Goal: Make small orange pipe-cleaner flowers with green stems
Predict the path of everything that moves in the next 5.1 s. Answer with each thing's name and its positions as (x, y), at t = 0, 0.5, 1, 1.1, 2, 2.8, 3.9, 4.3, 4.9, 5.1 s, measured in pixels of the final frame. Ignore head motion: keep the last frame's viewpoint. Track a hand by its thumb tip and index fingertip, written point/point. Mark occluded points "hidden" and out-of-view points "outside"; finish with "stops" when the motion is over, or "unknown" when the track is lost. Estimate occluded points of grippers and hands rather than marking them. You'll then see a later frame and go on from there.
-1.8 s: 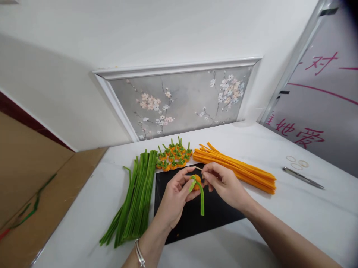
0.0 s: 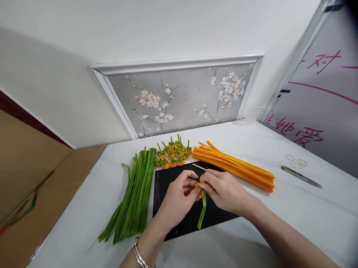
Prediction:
orange pipe-cleaner flower with green stem: (200, 191) (196, 179) (197, 182) (198, 184) (198, 186) (202, 186) (201, 189) (200, 187) (199, 193) (200, 193)
left hand: (203, 186)/(198, 180) (193, 174)/(197, 173) (195, 180)/(199, 177) (195, 181)/(200, 177) (198, 180)/(200, 179) (198, 184)/(205, 182) (199, 185)/(202, 186) (199, 181)/(201, 182) (202, 183)/(203, 185) (203, 183)/(204, 185)
right hand: (202, 183)/(203, 189) (202, 184)/(205, 183) (204, 183)/(205, 188) (201, 183)/(203, 187) (199, 181)/(199, 182) (199, 181)/(206, 179) (206, 183)/(205, 190) (207, 179)/(198, 179) (204, 184)/(199, 193) (205, 185)/(200, 193)

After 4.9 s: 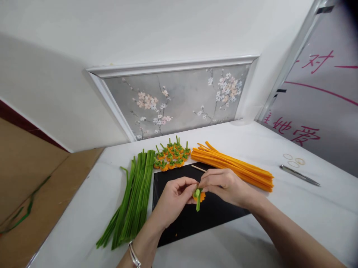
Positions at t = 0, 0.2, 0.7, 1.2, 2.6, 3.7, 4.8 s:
orange pipe-cleaner flower with green stem: (199, 195) (199, 195) (199, 187) (198, 189) stops
left hand: (201, 185)/(202, 187) (201, 185)/(203, 187) (198, 185)/(201, 180) (200, 188)/(201, 185) (197, 182)/(197, 184) stops
right hand: (203, 187)/(199, 196) (204, 187)/(200, 195) (203, 182)/(202, 185) (203, 183)/(203, 189) (204, 187)/(198, 184) (204, 184)/(198, 187) (204, 185)/(199, 191)

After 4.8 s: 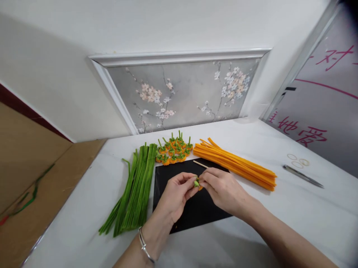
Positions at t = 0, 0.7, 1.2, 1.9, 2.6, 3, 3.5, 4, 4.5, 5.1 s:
orange pipe-cleaner flower with green stem: (197, 184) (197, 181) (198, 185) (198, 177) (198, 177) (200, 178) (198, 176) (200, 181) (198, 180) (196, 174)
left hand: (199, 178)/(196, 178) (197, 175)/(195, 176) (201, 176)/(198, 180) (194, 178)/(200, 177) (196, 174)/(196, 174) (198, 176)/(197, 176) (188, 167)/(193, 171) (198, 173)/(197, 177) (196, 172)/(194, 179) (198, 178)/(197, 173)
right hand: (205, 180)/(200, 186) (204, 180)/(199, 174) (203, 180)/(199, 186) (202, 177)/(206, 185) (207, 173)/(203, 174) (205, 179)/(207, 186) (208, 170)/(205, 173) (201, 176)/(203, 181) (200, 174)/(204, 178) (203, 179)/(202, 184)

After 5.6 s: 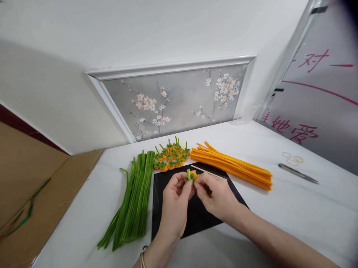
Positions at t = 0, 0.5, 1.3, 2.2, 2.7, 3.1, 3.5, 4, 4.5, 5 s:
orange pipe-cleaner flower with green stem: (191, 176) (196, 180) (192, 180) (194, 184) (192, 181) (194, 181) (195, 183) (197, 178) (197, 178) (193, 177)
left hand: (194, 180)/(191, 177) (199, 184)/(199, 181) (196, 181)/(197, 172) (197, 185)/(199, 177) (196, 182)/(197, 178) (189, 174)/(196, 172) (199, 185)/(198, 172) (200, 183)/(193, 177) (197, 181)/(196, 184) (192, 178)/(188, 179)
right hand: (198, 183)/(199, 190) (202, 179)/(200, 181) (201, 173)/(200, 176) (204, 176)/(205, 183) (195, 182)/(201, 192) (205, 169)/(206, 176) (196, 179)/(201, 182) (202, 174)/(206, 179) (200, 175)/(205, 181) (204, 171)/(204, 173)

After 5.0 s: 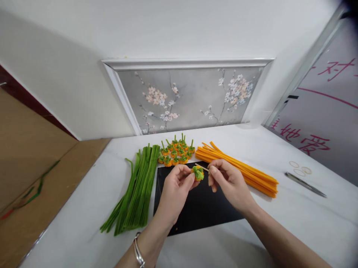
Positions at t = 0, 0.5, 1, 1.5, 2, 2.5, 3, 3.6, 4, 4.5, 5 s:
left hand: (197, 174)/(193, 175) (199, 178)/(205, 172) (195, 177)/(202, 166) (196, 179)/(206, 170) (196, 179)/(207, 171) (200, 181)/(191, 154) (203, 187)/(200, 160) (194, 175)/(200, 166) (199, 183)/(199, 164) (196, 176)/(194, 165) (198, 176)/(196, 172)
right hand: (210, 169)/(210, 171) (201, 179)/(201, 171) (212, 168)/(209, 174) (207, 184)/(199, 184) (206, 182)/(200, 183) (203, 176)/(201, 179) (201, 180)/(200, 190) (197, 185)/(200, 199) (200, 180)/(206, 195) (202, 176)/(204, 188) (204, 173)/(199, 169)

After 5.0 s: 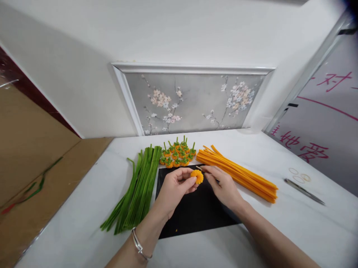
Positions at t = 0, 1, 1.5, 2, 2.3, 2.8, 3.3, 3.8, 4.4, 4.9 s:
orange pipe-cleaner flower with green stem: (197, 177) (201, 175) (202, 176) (201, 177) (203, 175) (203, 177) (203, 179) (204, 179) (204, 179) (208, 173)
left hand: (200, 177)/(198, 174) (203, 182)/(205, 169) (201, 182)/(204, 168) (201, 177)/(204, 170) (206, 186)/(205, 164) (204, 183)/(205, 169) (202, 177)/(204, 171) (202, 175)/(204, 168) (202, 176)/(204, 171) (204, 178)/(199, 176)
right hand: (206, 175)/(200, 171) (202, 184)/(202, 169) (204, 182)/(203, 173) (204, 183)/(202, 173) (207, 181)/(206, 171) (206, 181)/(204, 173) (205, 184)/(204, 175) (208, 185)/(207, 175) (208, 184)/(207, 174) (210, 180)/(212, 170)

